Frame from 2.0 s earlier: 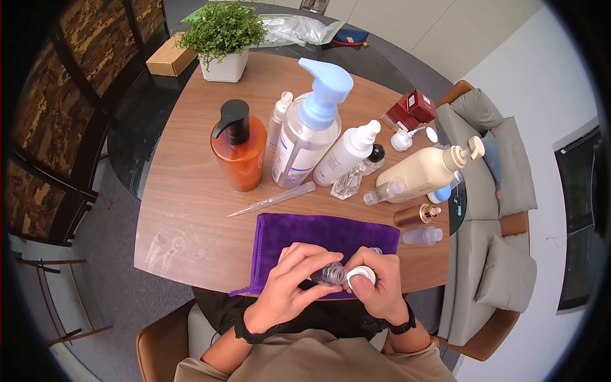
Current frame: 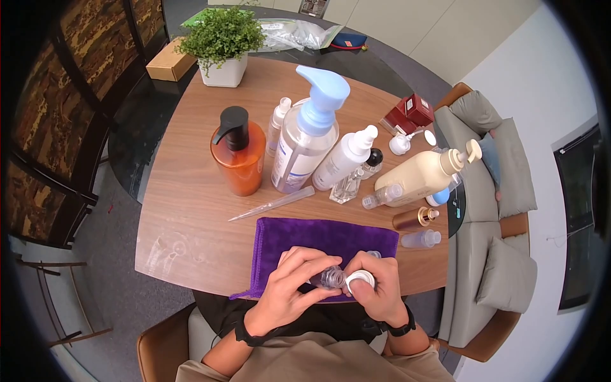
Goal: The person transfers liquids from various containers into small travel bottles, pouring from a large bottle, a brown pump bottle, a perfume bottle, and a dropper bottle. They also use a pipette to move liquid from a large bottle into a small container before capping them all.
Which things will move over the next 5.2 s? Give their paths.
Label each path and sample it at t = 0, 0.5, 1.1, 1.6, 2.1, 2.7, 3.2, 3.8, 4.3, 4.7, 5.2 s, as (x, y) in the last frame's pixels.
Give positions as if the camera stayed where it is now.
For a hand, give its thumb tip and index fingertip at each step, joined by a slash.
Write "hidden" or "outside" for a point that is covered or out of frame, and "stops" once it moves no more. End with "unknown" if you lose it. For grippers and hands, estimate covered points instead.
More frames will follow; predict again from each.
white-topped pump bottle with blue label: (360, 281) (360, 281) (360, 282) (371, 286) (277, 248) (224, 232) stops
clear travel bottle: (328, 278) (329, 278) (329, 278) (312, 270) (246, 314) (265, 297) (341, 272) (344, 278) (346, 280) (346, 279) (358, 269)
translucent bottle cap: (373, 255) (373, 255) (373, 255) (373, 255) hidden hidden (384, 261) (369, 275) (367, 280) (365, 279) (385, 261)
left hand: (336, 293)/(335, 261) (337, 294)/(335, 261) (336, 294)/(335, 261) (326, 282)/(317, 249) (276, 329)/(255, 289) (287, 311)/(265, 271) (356, 284)/(353, 254) (359, 294)/(358, 260) (358, 296)/(361, 263) (356, 296)/(359, 264) (351, 289)/(355, 249)
right hand: (344, 280)/(349, 280) (343, 281)/(348, 280) (344, 282)/(348, 281) (358, 306)/(358, 278) (273, 278)/(263, 233) (293, 252)/(286, 207) (383, 273)/(387, 260) (371, 285)/(375, 270) (367, 303)/(373, 268) (359, 295)/(365, 273) (354, 283)/(363, 248)

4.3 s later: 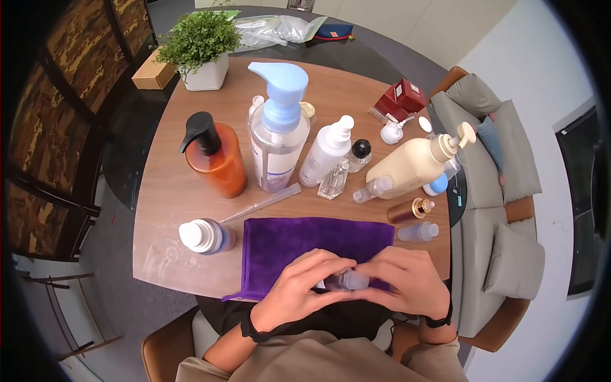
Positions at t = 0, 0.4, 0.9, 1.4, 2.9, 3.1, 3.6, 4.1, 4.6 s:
clear travel bottle: (336, 280) (335, 279) (345, 269) (381, 240) (377, 258) (374, 255) (368, 248) (366, 257) (364, 250)
translucent bottle cap: (356, 280) (354, 279) (374, 260) (412, 251) (413, 247) (406, 261) (400, 254) (393, 248) (387, 233)
left hand: (349, 295)/(350, 261) (347, 295)/(348, 263) (342, 288)/(343, 248) (317, 267)/(323, 240) stops
right hand: (358, 304)/(362, 267) (349, 295)/(354, 272) (342, 284)/(349, 247) (370, 267)/(381, 224) (361, 279)/(367, 235) (358, 280)/(366, 236) (360, 271)/(390, 204) (357, 267)/(389, 202) (357, 267)/(385, 201)

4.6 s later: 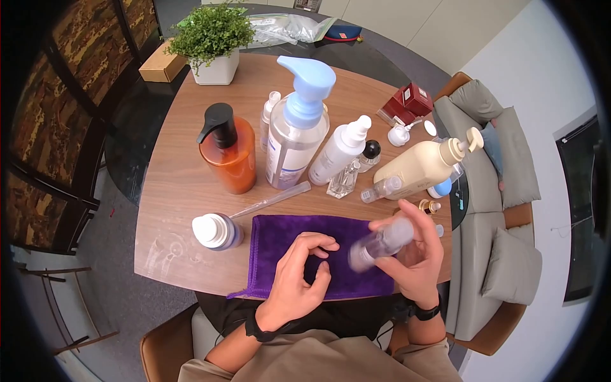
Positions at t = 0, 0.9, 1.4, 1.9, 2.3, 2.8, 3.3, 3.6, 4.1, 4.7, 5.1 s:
clear travel bottle: (376, 247) (372, 251) (372, 230) (366, 237) (358, 225) (330, 207) (321, 197) stops
translucent bottle cap: (399, 231) (393, 229) (387, 240) (385, 237) (367, 229) (337, 208) (328, 192) stops
small frosted lavender travel bottle: (429, 233) (429, 233) (429, 233) (429, 233) (429, 233) (429, 233) (429, 233) (429, 233) (432, 236) (347, 278) (336, 275)
small frosted bottle cap: (440, 230) (440, 230) (440, 230) (440, 230) (440, 230) (440, 230) (440, 230) (440, 230) (410, 248) (360, 273) (368, 271)
left hand: (324, 263)/(331, 239) (323, 264)/(331, 241) (323, 264)/(332, 241) (322, 265)/(332, 242) (324, 256)/(321, 234) (305, 230)/(282, 258) (308, 236)/(282, 261) (308, 237)/(284, 261) (311, 239)/(285, 262) (359, 293)/(358, 264) (359, 286)/(355, 262)
right hand: (367, 265)/(396, 201) (365, 260)/(394, 201) (362, 258)/(392, 200) (362, 257)/(388, 200) (354, 248)/(372, 199) (330, 228)/(344, 175) (323, 214)/(333, 172) (382, 235)/(399, 199) (429, 242)/(446, 240) (363, 285)/(375, 268) (367, 286)/(373, 262)

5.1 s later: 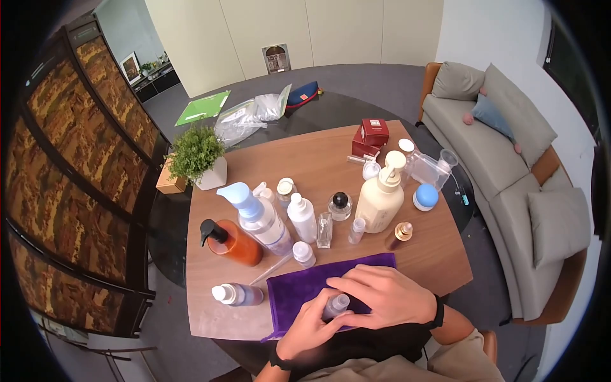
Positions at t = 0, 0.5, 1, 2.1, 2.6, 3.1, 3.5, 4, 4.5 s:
small frosted lavender travel bottle: (333, 308) (330, 308) (322, 305) (323, 302) (320, 301) (320, 302) (316, 302) stops
small frosted bottle cap: (341, 301) (354, 289) (364, 278) hidden (354, 281) stops
square glass perfume bottle: (325, 230) (325, 230) (325, 230) (327, 242) (333, 256) (335, 256) (342, 285) (350, 287) (365, 300)
left hand: (351, 314)/(344, 295) (350, 311)/(342, 296) (338, 307)/(331, 289) (338, 304)/(331, 289) (335, 303)/(328, 289) (338, 303)/(329, 291) (332, 302)/(322, 288) stops
right hand: (343, 313)/(341, 294) (344, 311)/(338, 296) (365, 286)/(366, 280) (333, 257)/(321, 245) (336, 258)/(330, 246) (329, 277)/(324, 256) (344, 300)/(326, 269) (344, 309)/(335, 261) (366, 332)/(336, 275)

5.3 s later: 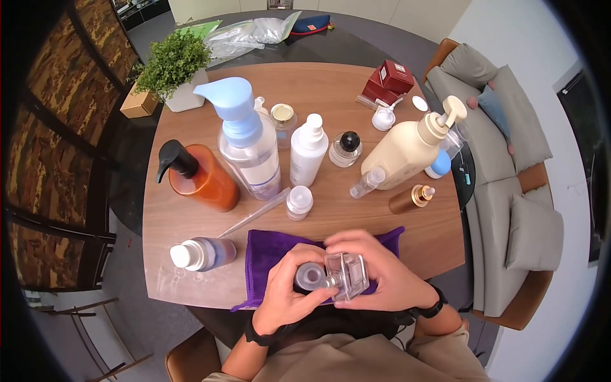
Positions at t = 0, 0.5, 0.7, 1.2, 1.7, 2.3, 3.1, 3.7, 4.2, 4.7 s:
small frosted lavender travel bottle: (309, 277) (313, 285) (317, 287) (312, 283) (325, 283) (324, 288) stops
square glass perfume bottle: (347, 275) (348, 284) (352, 283) (354, 279) (353, 276) (357, 282) (364, 284) (366, 279) stops
left hand: (336, 285)/(321, 259) (346, 304)/(336, 254) (345, 303)/(339, 256) (346, 301)/(337, 256) (345, 298)/(343, 251) (345, 303)/(346, 261) (346, 306)/(350, 267) stops
right hand: (339, 305)/(329, 251) (358, 287)/(327, 263) (360, 280)/(329, 263) (364, 268)/(329, 269) (349, 281)/(329, 261) (341, 301)/(334, 271) (346, 301)/(343, 276) (346, 293)/(347, 272) stops

